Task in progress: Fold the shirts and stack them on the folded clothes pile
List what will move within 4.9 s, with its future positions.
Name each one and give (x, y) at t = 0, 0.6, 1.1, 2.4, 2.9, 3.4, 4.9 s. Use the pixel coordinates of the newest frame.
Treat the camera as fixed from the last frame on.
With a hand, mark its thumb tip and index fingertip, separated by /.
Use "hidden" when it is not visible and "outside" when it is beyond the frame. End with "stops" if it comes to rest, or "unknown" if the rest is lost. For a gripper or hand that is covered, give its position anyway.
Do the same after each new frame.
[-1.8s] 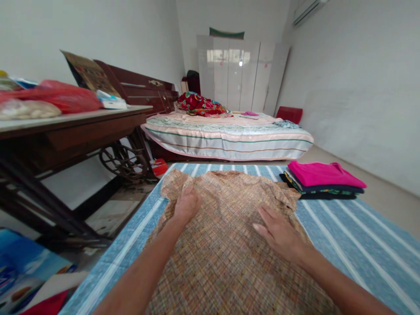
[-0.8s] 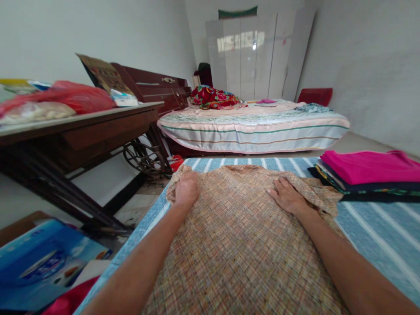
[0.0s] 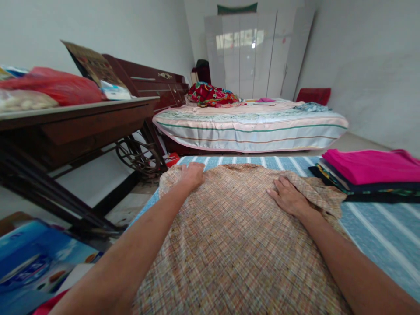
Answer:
left hand: (202, 175)/(203, 169) (199, 173)/(200, 172) (229, 166)/(228, 164) (242, 167)/(239, 172) (240, 174)/(233, 172) (241, 168)/(241, 168) (244, 185)/(241, 180)

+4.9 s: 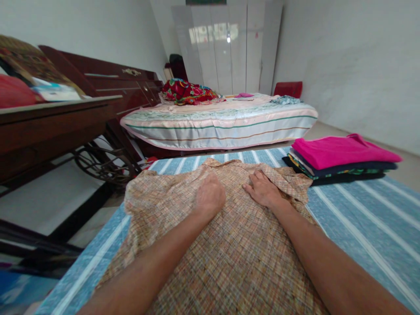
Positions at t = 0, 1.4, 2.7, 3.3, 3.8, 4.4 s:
tan plaid short-sleeved shirt: (222, 234) (217, 240) (220, 245) (217, 246) stops
left hand: (220, 186)/(217, 181) (235, 198)/(223, 186) (236, 198)/(225, 188) (236, 199)/(223, 185) (236, 198)/(224, 187) (236, 198)/(225, 192)
right hand: (244, 185)/(249, 179) (219, 167)/(215, 165) (211, 173)/(214, 174) (215, 171)/(215, 173) (217, 177)/(215, 175) (215, 172)/(214, 171)

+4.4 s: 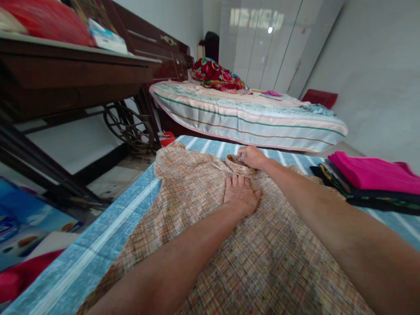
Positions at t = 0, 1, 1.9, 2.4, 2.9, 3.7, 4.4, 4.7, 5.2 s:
right hand: (240, 159)/(238, 159) (259, 171)/(250, 171) (260, 170)/(257, 167) (260, 162)/(258, 162) (262, 164)/(261, 162) unknown

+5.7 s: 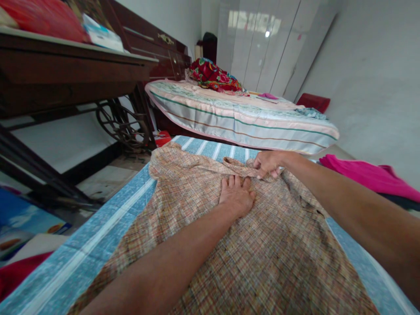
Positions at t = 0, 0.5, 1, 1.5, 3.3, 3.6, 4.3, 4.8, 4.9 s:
left hand: (255, 191)/(248, 180) (255, 191)/(248, 179) (255, 191)/(248, 180) (255, 190)/(248, 179) (254, 193)/(245, 184) (254, 193)/(245, 181) (254, 192)/(254, 167) (253, 191)/(250, 168) (254, 192)/(249, 175)
right hand: (258, 182)/(258, 178) (261, 178)/(260, 174) (264, 170)/(262, 173) (264, 169)/(261, 168) (259, 165)/(258, 168) (255, 171)/(253, 167) (260, 156)/(256, 154) (259, 151)/(259, 152) (256, 147)/(257, 142)

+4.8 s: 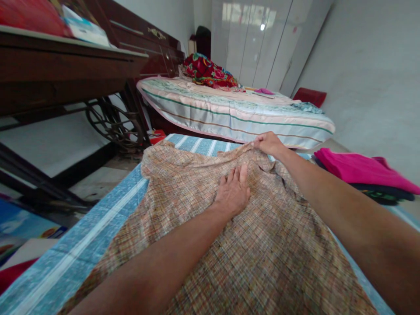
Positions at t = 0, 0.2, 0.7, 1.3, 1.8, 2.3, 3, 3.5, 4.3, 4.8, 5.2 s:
tan plaid short-sleeved shirt: (222, 226) (220, 226) (220, 227) (217, 227) (236, 232) stops
left hand: (248, 189)/(245, 165) (249, 189)/(244, 172) (249, 188)/(244, 178) (249, 189)/(244, 178) (248, 187)/(243, 176) (246, 187)/(242, 175) (244, 187)/(241, 175) (243, 176)/(238, 167) (210, 173)/(208, 163) (184, 191)/(187, 179) (164, 207)/(169, 192)
right hand: (253, 148)/(253, 149) (250, 144)/(252, 139) (218, 157)/(221, 156) (225, 148)/(222, 143) (248, 165)/(244, 162) (249, 178)/(249, 170) (248, 196)/(251, 183) (242, 218)/(245, 197) (220, 226)/(229, 198) unknown

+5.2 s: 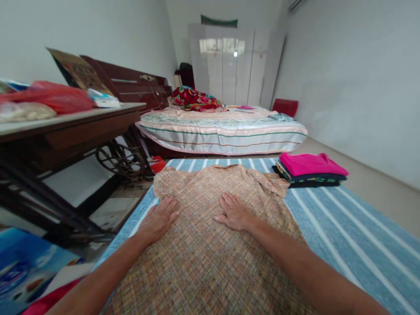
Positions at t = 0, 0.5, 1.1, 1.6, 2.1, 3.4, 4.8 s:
tan plaid short-sleeved shirt: (220, 234) (220, 234) (229, 213) (228, 213) (236, 207) (237, 205) (234, 209)
left hand: (176, 214)/(177, 204) (201, 212)/(204, 203) (240, 173)/(240, 172) (243, 176)/(242, 171) (244, 176)/(243, 172) (248, 176)/(246, 171) unknown
right hand: (215, 218)/(220, 199) (272, 200)/(269, 195) (283, 199)/(279, 189) (282, 194)/(275, 191) (291, 170)/(286, 173) (298, 172)/(297, 175) (330, 176)/(325, 175)

